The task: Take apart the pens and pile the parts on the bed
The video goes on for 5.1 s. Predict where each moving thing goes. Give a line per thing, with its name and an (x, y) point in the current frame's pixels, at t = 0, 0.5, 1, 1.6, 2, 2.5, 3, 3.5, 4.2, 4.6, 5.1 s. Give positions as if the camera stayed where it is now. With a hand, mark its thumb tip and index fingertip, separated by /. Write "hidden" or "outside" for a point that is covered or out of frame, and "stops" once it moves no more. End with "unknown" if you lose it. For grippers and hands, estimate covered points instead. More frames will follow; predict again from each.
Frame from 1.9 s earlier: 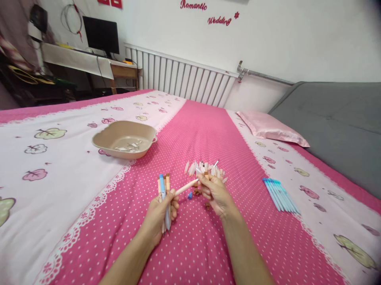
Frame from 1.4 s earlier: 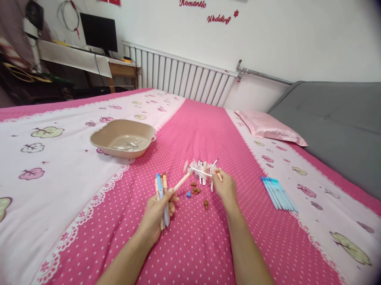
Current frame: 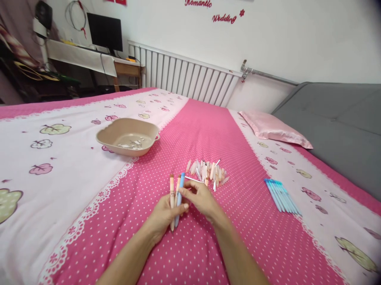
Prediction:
pink and peach pen: (177, 196) (192, 187) (192, 186) (195, 181) (194, 180) (193, 180) (194, 181) (192, 181) (186, 184) (180, 179) (185, 191)
light blue pen: (179, 199) (177, 198) (176, 198) (173, 191) (172, 192) (170, 192) (169, 192) (167, 194) (167, 194) (168, 194) (177, 196)
pink and peach pen: (173, 199) (173, 198) (173, 197) (168, 192) (167, 192) (165, 191) (165, 191) (163, 191) (163, 191) (163, 191) (173, 194)
pink and peach pen: (171, 199) (169, 198) (169, 197) (164, 192) (163, 192) (162, 192) (161, 191) (159, 192) (159, 191) (159, 192) (168, 194)
left hand: (190, 205)/(186, 203) (189, 200)/(185, 198) (186, 196)/(184, 204) (188, 197)/(180, 194) (184, 193)/(180, 193) (178, 187)/(180, 199) (180, 189)/(178, 197) (176, 186)/(178, 197) (175, 185)/(177, 196) (176, 187)/(178, 198) (187, 196)/(183, 204)
right hand: (179, 189)/(179, 190) (196, 175)/(197, 178) (194, 179)/(196, 180) (200, 174)/(196, 170) (199, 174)/(196, 171) (197, 175)/(194, 172) (198, 175)/(197, 173) (201, 175)/(203, 168) (210, 171)/(212, 172) (209, 174)/(209, 174) (189, 183)/(185, 186)

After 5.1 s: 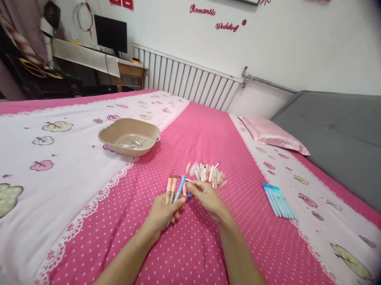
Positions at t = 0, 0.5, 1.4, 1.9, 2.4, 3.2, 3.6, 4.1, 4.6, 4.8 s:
light blue pen: (177, 197) (190, 185) (191, 183) (191, 183) (192, 181) (190, 182) (186, 184) (178, 183) (179, 189) (179, 189)
pink and peach pen: (172, 195) (168, 193) (167, 192) (167, 189) (165, 189) (165, 188) (166, 188) (163, 189) (178, 192) (175, 192)
pink and peach pen: (168, 194) (164, 193) (163, 192) (162, 191) (160, 190) (160, 190) (161, 190) (159, 191) (174, 192) (171, 192)
left hand: (187, 197)/(182, 205) (184, 194)/(180, 195) (182, 191)/(179, 193) (175, 186)/(178, 200) (179, 189)/(177, 195) (172, 185)/(177, 198) (173, 185)/(178, 199) (174, 187)/(175, 199) (185, 199)/(185, 196) (184, 198)/(183, 195)
right hand: (189, 185)/(185, 187) (193, 179)/(192, 184) (194, 180)/(192, 177) (195, 180)/(192, 177) (195, 179)/(192, 175) (198, 176)/(196, 174) (206, 170)/(202, 173) (218, 169)/(216, 172) (213, 176)/(212, 180) (213, 180)/(215, 185)

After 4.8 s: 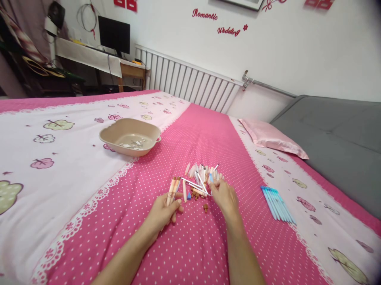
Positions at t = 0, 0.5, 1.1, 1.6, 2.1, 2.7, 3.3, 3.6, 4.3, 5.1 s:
pink and peach pen: (174, 193) (182, 195) (188, 189) (188, 189) (191, 184) (191, 184) (190, 183) (190, 184) (187, 187) (177, 181)
pink and peach pen: (170, 192) (176, 193) (171, 188) (174, 188) (166, 187) (166, 186) (167, 184) (165, 186) (167, 185) (162, 185)
left hand: (183, 199)/(182, 196) (190, 202)/(188, 209) (184, 197)/(180, 198) (182, 192)/(184, 204) (183, 195)/(179, 196) (184, 196)/(177, 191) (173, 186)/(177, 199) (182, 195)/(177, 191) (175, 188)/(177, 200) (172, 188)/(174, 197)
right hand: (213, 181)/(214, 187) (180, 191)/(179, 195) (191, 179)/(192, 186) (190, 182)/(191, 186) (197, 178)/(193, 178) (196, 179)/(192, 177) (196, 179)/(191, 177) (197, 179)/(192, 177) (207, 172)/(203, 172) (211, 172)/(208, 176)

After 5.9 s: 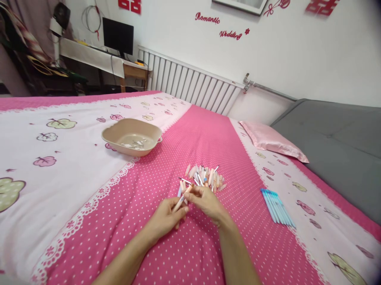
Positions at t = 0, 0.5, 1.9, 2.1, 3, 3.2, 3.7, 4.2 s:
pink and peach pen: (182, 199) (191, 190) (192, 186) (190, 187) (185, 190) (177, 181) (178, 190) (173, 187)
left hand: (191, 208)/(186, 215) (187, 199)/(183, 201) (175, 189)/(179, 204) (184, 197)/(178, 196) (173, 188)/(175, 204) (171, 187)/(172, 196) (180, 197)/(179, 200) (182, 199)/(179, 198)
right hand: (184, 193)/(182, 196) (193, 181)/(194, 187) (195, 180)/(194, 182) (195, 180)/(194, 182) (222, 170)/(219, 176) (224, 171)/(222, 177) (208, 178)/(210, 184) (242, 192)/(255, 187)

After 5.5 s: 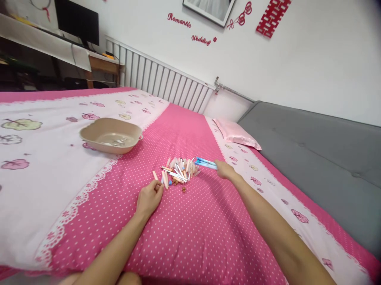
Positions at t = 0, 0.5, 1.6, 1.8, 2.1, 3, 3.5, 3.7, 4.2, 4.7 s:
bunch of blue pens: (207, 164) (198, 162) (145, 191) (147, 191) (141, 188) (150, 187) stops
left hand: (163, 186)/(162, 187) (157, 193)/(158, 195) (148, 189)/(151, 195) (145, 191)/(149, 196) (133, 196)/(136, 201) (155, 180)/(156, 176) (155, 184)/(154, 183) (154, 184)/(153, 184) (146, 180)/(147, 184) (144, 179)/(145, 193)
right hand: (217, 169)/(215, 167) (211, 162)/(205, 161) (147, 193)/(144, 194) (148, 195)/(147, 193) (138, 195)/(150, 185) (157, 169)/(156, 175) (167, 167)/(165, 172) (165, 168)/(165, 172) (165, 169)/(161, 169) (164, 170)/(161, 170)

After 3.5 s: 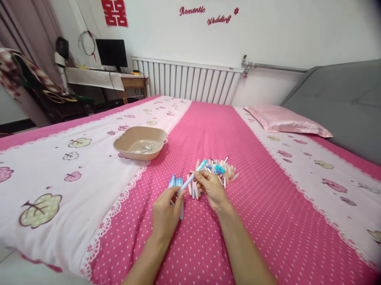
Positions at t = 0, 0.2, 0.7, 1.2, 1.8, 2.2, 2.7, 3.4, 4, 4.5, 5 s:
pale blue pen with turquoise end: (192, 177) (192, 178) (190, 177) (188, 179) (189, 177) (186, 182) (178, 181) (190, 179) (202, 180) hidden hidden
light blue pen: hidden hidden (172, 189) (172, 189) (172, 189) (172, 189) (172, 189) (172, 189) (170, 189) (177, 180) (183, 185)
left hand: (183, 192)/(183, 190) (182, 193)/(181, 191) (173, 188)/(175, 191) (170, 188)/(173, 203) (171, 190)/(173, 196) (171, 189)/(172, 202) (169, 188)/(170, 195) (181, 194)/(175, 186) (171, 194)/(167, 199) (173, 193)/(173, 191) (177, 195)/(175, 193)
right hand: (195, 172)/(194, 178) (193, 173)/(193, 178) (192, 175)/(188, 174) (191, 175)/(188, 175) (195, 173)/(192, 171) (202, 167)/(198, 168) (218, 164)/(215, 170) (199, 171)/(198, 176) (206, 171)/(204, 170) (184, 178)/(181, 179) (186, 176)/(186, 182)

